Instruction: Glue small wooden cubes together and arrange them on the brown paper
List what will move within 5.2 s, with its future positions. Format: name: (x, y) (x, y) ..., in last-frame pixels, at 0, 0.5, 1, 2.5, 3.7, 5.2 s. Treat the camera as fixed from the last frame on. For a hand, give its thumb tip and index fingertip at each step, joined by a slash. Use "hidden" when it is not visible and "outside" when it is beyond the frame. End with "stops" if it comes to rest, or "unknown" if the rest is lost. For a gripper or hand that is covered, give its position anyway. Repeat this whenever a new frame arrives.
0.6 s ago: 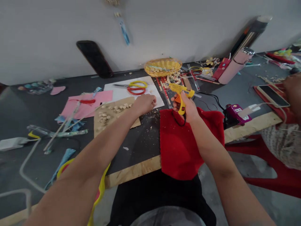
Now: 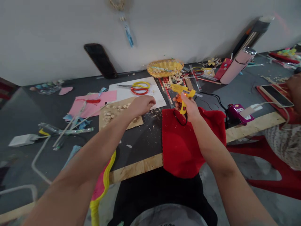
yellow hot glue gun: (183, 94) (183, 93) (173, 98) (144, 109) (143, 110) (156, 102)
small wooden cube cluster: hidden hidden (148, 118) (137, 114) stops
left hand: (151, 105)/(154, 104) (154, 106)/(154, 106) (149, 116)/(147, 117) (136, 115)/(137, 114) stops
right hand: (180, 91)/(177, 97) (180, 92)/(177, 97) (173, 98)/(170, 102) (158, 115)/(159, 123) (158, 116)/(159, 122) (165, 106)/(165, 105)

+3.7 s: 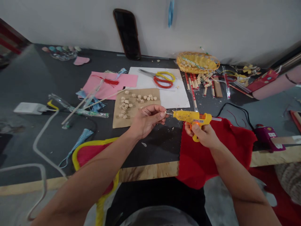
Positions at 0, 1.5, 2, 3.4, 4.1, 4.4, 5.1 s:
yellow hot glue gun: (193, 119) (196, 107) (202, 111) stops
right hand: (193, 124)/(188, 128) (195, 110)/(193, 108) (183, 108)/(182, 110) (170, 117)/(170, 118) (170, 118)/(170, 119) (170, 117)/(170, 118) (175, 114)/(173, 115)

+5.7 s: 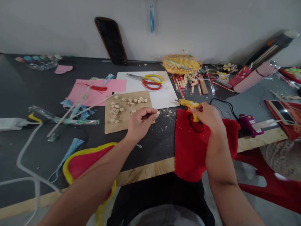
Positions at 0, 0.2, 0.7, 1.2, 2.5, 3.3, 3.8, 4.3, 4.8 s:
yellow hot glue gun: (191, 106) (190, 105) (194, 95) (181, 108) (179, 108) (178, 101) stops
small wooden cube cluster: (159, 112) (158, 112) (157, 111) (152, 108) (152, 109) (155, 110) (157, 110) (157, 110) (158, 112)
left hand: (158, 115)/(157, 113) (158, 114)/(157, 113) (156, 113)/(156, 112) (152, 111)/(151, 109) (152, 111)/(152, 110) (155, 112)/(155, 111) (156, 113)/(156, 111) (155, 113)/(156, 112) (156, 114)/(157, 114)
right hand: (191, 110)/(197, 111) (189, 109)/(195, 114) (191, 102)/(191, 100) (184, 113)/(179, 120) (181, 113)/(181, 123) (188, 97)/(190, 101) (165, 111)/(166, 112) (162, 111)/(161, 112) (160, 113)/(162, 116)

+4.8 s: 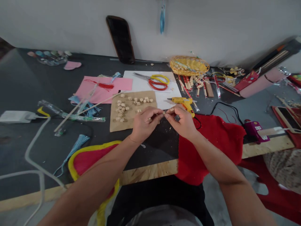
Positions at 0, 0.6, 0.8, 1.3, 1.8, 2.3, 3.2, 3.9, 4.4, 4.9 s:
small wooden cube cluster: (164, 113) (165, 115) (167, 114) (164, 117) (165, 117) (165, 118) stops
left hand: (162, 114)/(163, 114) (163, 117)/(166, 116) (163, 115)/(164, 112) (166, 119)/(164, 122) (166, 118)/(165, 118) (165, 120)/(165, 119) (166, 118)/(164, 121) (165, 119)/(164, 119) (165, 120)/(164, 120) (166, 121)/(164, 123)
right hand: (166, 114)/(168, 117) (165, 116)/(164, 115) (168, 116)/(167, 115) (168, 120)/(164, 118) stops

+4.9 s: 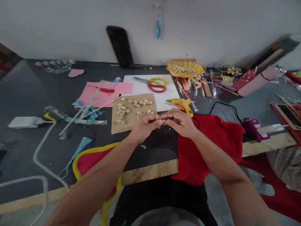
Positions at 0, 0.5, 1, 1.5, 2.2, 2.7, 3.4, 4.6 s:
right hand: (166, 122)/(162, 119) (166, 121)/(165, 121) (179, 109)/(177, 117) (165, 122)/(162, 120) (166, 120)/(163, 120) (165, 121)/(164, 118) (166, 120)/(164, 121) (165, 121)/(163, 121)

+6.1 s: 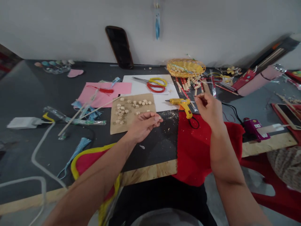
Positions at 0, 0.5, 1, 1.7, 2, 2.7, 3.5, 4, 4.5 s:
yellow hot glue gun: (182, 104) (182, 103) (185, 94) (180, 107) (179, 108) (179, 108) (180, 109) (183, 105) hidden
small wooden cube cluster: (159, 119) (158, 116) (152, 111) (153, 111) (154, 113) (154, 113) (154, 113) (153, 110) (155, 112)
left hand: (161, 118)/(159, 118) (159, 116)/(158, 117) (153, 113)/(153, 114) (152, 113)/(153, 114) (154, 114)/(153, 115) (154, 115)/(153, 115) (154, 113)/(153, 115) (153, 111)/(151, 114) (155, 112)/(152, 116)
right hand: (196, 99)/(195, 99) (184, 110)/(189, 114) (185, 108)/(187, 99) (188, 108)/(177, 109) (187, 109)/(175, 102) (186, 110)/(176, 98) (186, 110)/(176, 100) (189, 104)/(179, 105) unknown

